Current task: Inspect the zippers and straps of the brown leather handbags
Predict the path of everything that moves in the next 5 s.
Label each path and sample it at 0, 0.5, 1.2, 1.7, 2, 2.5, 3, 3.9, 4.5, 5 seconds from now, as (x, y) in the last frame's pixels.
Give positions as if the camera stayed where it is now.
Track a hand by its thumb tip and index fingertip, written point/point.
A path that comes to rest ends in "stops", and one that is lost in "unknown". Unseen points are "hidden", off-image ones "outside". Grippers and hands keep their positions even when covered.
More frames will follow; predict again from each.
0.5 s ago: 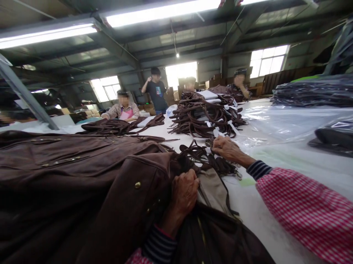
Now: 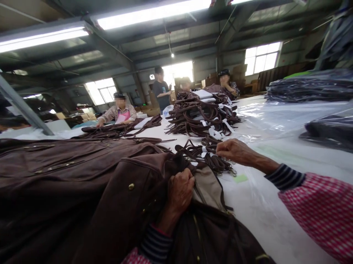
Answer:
brown leather handbag: (215, 233) (205, 214) (220, 244) (218, 250) (220, 248) (224, 256) (225, 255) (225, 248) (227, 254) (226, 255)
bundled brown shoulder strap: (216, 158) (212, 162) (211, 174) (214, 174) (206, 176) (210, 174) (208, 175) (205, 162) hidden hidden
right hand: (218, 154)/(221, 158) (217, 166)/(220, 169) (210, 170)/(214, 176) (223, 183)/(226, 186) (209, 178)/(213, 182) (230, 183)/(235, 189) (219, 186)/(225, 193) (214, 170)/(216, 175) (210, 184)/(211, 188) (208, 186)/(209, 189)

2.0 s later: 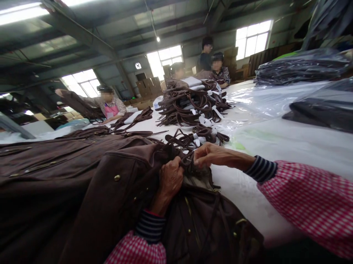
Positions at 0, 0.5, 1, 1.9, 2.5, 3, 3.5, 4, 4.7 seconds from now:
brown leather handbag: (208, 221) (212, 228) (213, 227) (213, 221) (214, 226) stops
bundled brown shoulder strap: (194, 163) (199, 161) (197, 162) (194, 150) hidden hidden hidden hidden hidden
right hand: (196, 164)/(201, 167) (218, 166)/(222, 172) (207, 170)/(212, 176) (202, 157)/(205, 161) (199, 170)/(200, 173) (198, 171)/(198, 174) stops

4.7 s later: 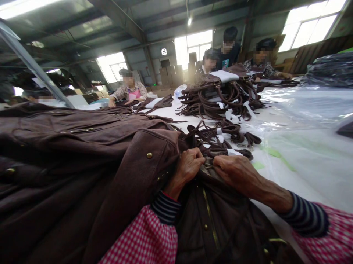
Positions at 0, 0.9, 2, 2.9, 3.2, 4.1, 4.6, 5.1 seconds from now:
brown leather handbag: (231, 227) (218, 198) (202, 160) (216, 171) (213, 169) (223, 213) (224, 216) (223, 211)
left hand: (202, 160)/(203, 163) (202, 163)/(206, 162) (205, 164)/(205, 159) (213, 157)/(206, 160) (212, 158)/(206, 161) (214, 157)/(213, 161) (213, 158)/(213, 161) (212, 156)/(209, 161)
right hand: (217, 165)/(220, 171) (213, 164)/(213, 168) unknown

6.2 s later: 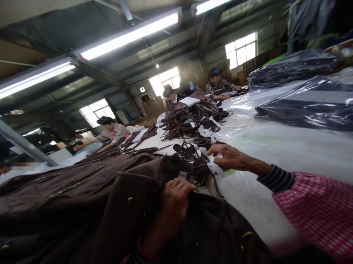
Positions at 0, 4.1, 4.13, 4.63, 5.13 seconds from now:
brown leather handbag: (218, 231) (211, 197) (211, 197) (213, 204) (216, 208)
left hand: (186, 197)/(198, 192) (204, 168)/(205, 169) (204, 168)/(205, 168) (205, 169)/(205, 168) (198, 165)/(199, 169)

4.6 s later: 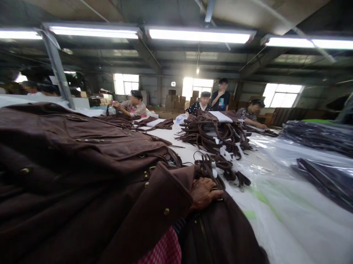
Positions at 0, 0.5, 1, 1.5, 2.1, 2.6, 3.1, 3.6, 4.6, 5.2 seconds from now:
brown leather handbag: (218, 231) (222, 238) (213, 245) (214, 232) (217, 224) (214, 223) (211, 229) (209, 222) (219, 241) outside
left hand: (224, 189)/(220, 187) (218, 181)/(215, 185) (195, 163)/(192, 165) (210, 161)/(204, 162) (208, 146)/(208, 149) (202, 143)/(201, 151) (197, 148)/(196, 154) (208, 152)/(203, 158) (236, 172)/(232, 174) (222, 198)/(224, 192)

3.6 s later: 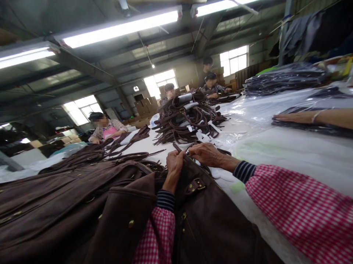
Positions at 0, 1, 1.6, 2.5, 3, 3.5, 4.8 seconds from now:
brown leather handbag: (210, 224) (220, 249) outside (199, 204) (213, 244) outside outside
left hand: (184, 150)/(183, 158) (212, 161)/(210, 164) (210, 194)/(212, 185) unknown
right hand: (193, 155)/(191, 157) (222, 185)/(223, 189) (231, 192)/(229, 196) (257, 225)/(250, 227) (228, 194)/(224, 196) (232, 199)/(219, 195) (237, 200)/(240, 203)

